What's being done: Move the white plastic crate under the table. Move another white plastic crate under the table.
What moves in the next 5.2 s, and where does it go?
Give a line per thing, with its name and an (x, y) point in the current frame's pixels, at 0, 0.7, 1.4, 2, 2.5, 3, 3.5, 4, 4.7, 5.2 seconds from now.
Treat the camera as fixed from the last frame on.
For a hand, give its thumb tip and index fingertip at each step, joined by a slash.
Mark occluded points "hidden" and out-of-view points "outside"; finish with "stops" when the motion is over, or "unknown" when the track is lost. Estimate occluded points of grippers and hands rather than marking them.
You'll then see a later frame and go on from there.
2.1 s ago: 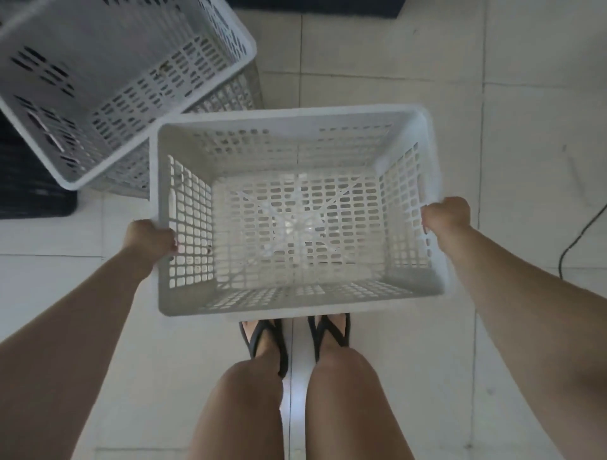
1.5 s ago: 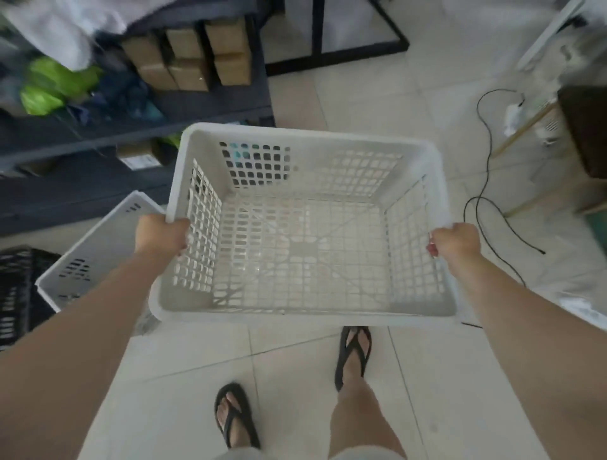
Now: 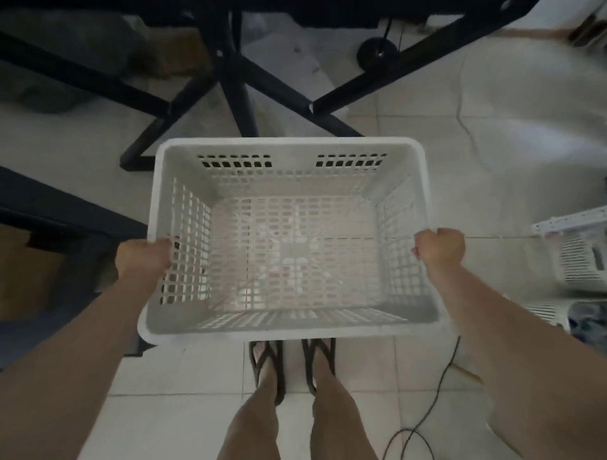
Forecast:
white plastic crate with rounded corners: (294, 242) (278, 218) (268, 236) stops
left hand: (167, 242)/(168, 252) (213, 218)/(209, 220) (115, 176)/(115, 175) outside unknown
right hand: (423, 239)/(418, 242) (347, 220)/(345, 223) (278, 174)/(286, 178) outside outside outside outside outside outside outside

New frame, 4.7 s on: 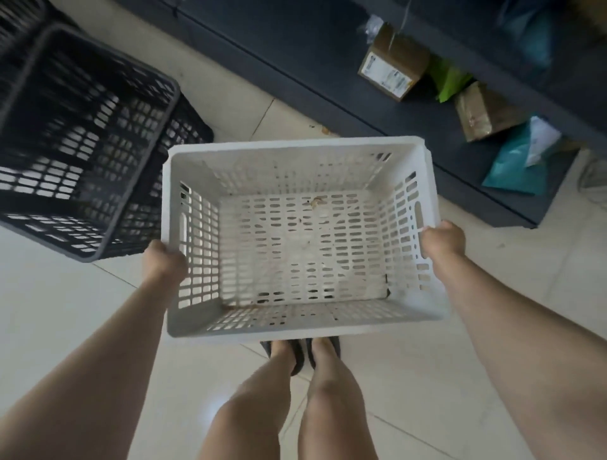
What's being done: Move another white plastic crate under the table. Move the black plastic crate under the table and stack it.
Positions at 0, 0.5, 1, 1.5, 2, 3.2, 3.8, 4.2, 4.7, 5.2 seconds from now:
stained white plastic crate: (303, 239) (444, 318) outside outside outside outside outside stops
left hand: (174, 259)/(174, 253) (293, 242)/(300, 242) outside outside outside outside outside unknown
right hand: (430, 232)/(424, 231) outside outside outside outside outside outside outside unknown

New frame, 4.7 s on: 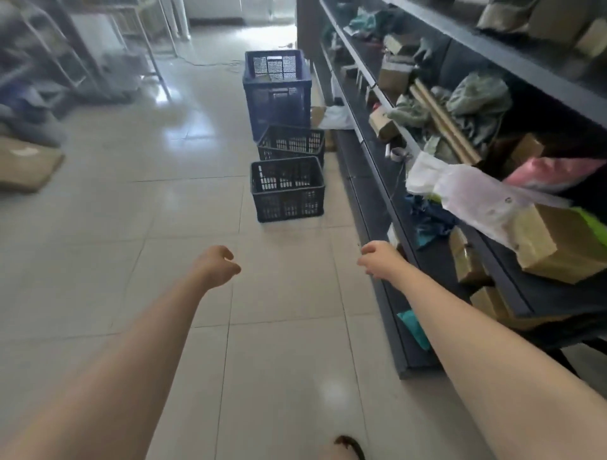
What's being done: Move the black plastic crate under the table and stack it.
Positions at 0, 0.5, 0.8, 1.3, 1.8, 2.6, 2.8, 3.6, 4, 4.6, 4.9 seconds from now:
black plastic crate with grid base: (287, 188) (287, 188) (287, 188) (287, 188) (287, 188) (284, 178) (278, 156) (307, 121) (345, 176) (415, 406) outside
left hand: (239, 268)/(231, 258) (218, 172)/(213, 172) (211, 139)/(207, 142) (228, 110)/(226, 115) (251, 143)/(245, 144) (246, 162)/(247, 164) (241, 132)/(241, 135) (280, 77)/(278, 79) (336, 114)/(336, 116) (457, 262)/(456, 263) outside
right hand: (357, 262)/(359, 254) (312, 171)/(315, 174) (300, 135)/(299, 135) (293, 108)/(297, 115) (310, 144)/(313, 148) (321, 163)/(320, 164) (322, 140)/(322, 143) (349, 135)/(356, 140) (374, 230)/(374, 231) outside outside

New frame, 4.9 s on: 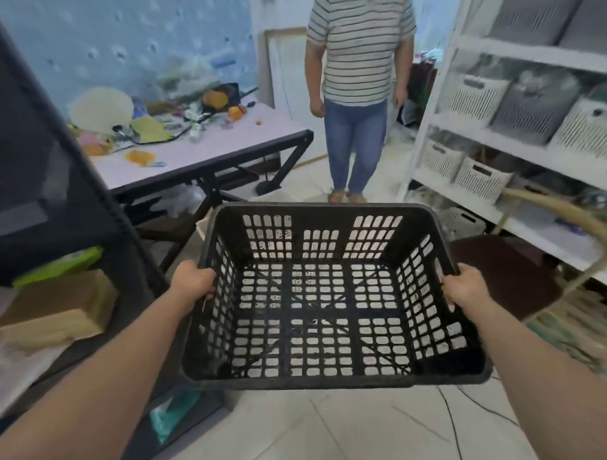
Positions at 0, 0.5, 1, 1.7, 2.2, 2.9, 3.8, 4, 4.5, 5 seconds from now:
black plastic crate with grid base: (327, 299) (321, 208) (262, 185) (251, 182) (268, 186) (266, 187) (253, 180) (255, 180) (254, 183) (254, 177)
left hand: (210, 276)/(211, 279) (235, 197)/(234, 208) (191, 191)/(194, 199) (194, 190)/(186, 197) (197, 203)/(172, 215) (218, 199)/(213, 206) (193, 192)/(194, 200) (196, 196)/(198, 203) (197, 200)/(197, 210) (193, 190)/(193, 198)
right hand: (445, 279)/(440, 277) (389, 185)/(384, 186) (312, 161)/(309, 161) (290, 162)/(295, 162) (265, 156)/(271, 145) (309, 178)/(308, 178) (302, 163)/(296, 162) stops

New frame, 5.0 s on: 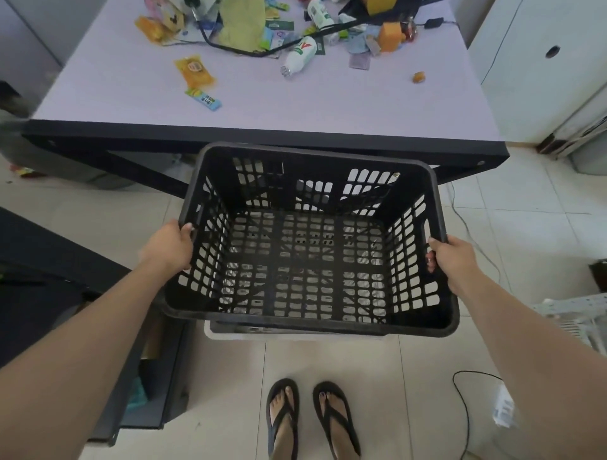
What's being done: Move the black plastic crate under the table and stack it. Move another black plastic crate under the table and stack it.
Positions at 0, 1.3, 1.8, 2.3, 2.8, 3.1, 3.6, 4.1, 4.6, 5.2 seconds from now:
black plastic crate with grid base: (311, 245) (306, 246) (305, 247) (248, 283) stops
left hand: (189, 223)/(185, 236) (181, 238)/(179, 247) (180, 236)/(163, 239) (109, 327)/(108, 333) unknown
right hand: (431, 242)/(428, 240) (422, 235)/(419, 230) (424, 238)/(441, 226) (335, 228)/(334, 218) outside outside unknown

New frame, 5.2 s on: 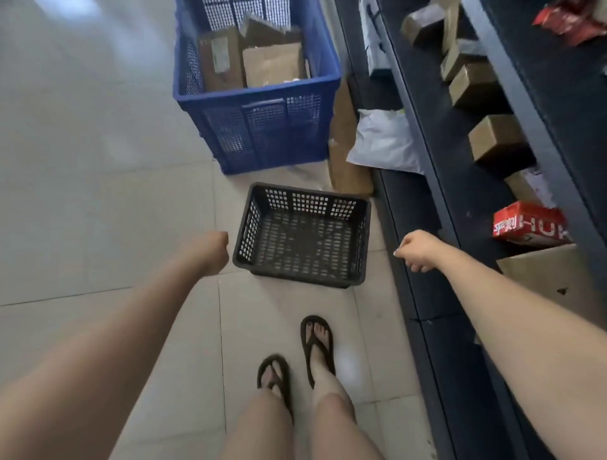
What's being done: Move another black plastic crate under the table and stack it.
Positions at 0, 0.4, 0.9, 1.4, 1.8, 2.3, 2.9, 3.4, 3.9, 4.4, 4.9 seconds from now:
black plastic crate with star-ribbed base: (303, 235) (302, 240) (306, 249) (322, 253) (368, 290) outside outside outside hidden hidden hidden
left hand: (212, 246)/(220, 242) (252, 227)/(246, 222) (245, 228)/(243, 222) (238, 197)/(238, 198) (292, 201)/(295, 197) outside unknown
right hand: (394, 253)/(400, 258) (360, 249)/(371, 248) (364, 242)/(366, 241) (422, 256)/(424, 251) (515, 398)/(521, 398) outside unknown

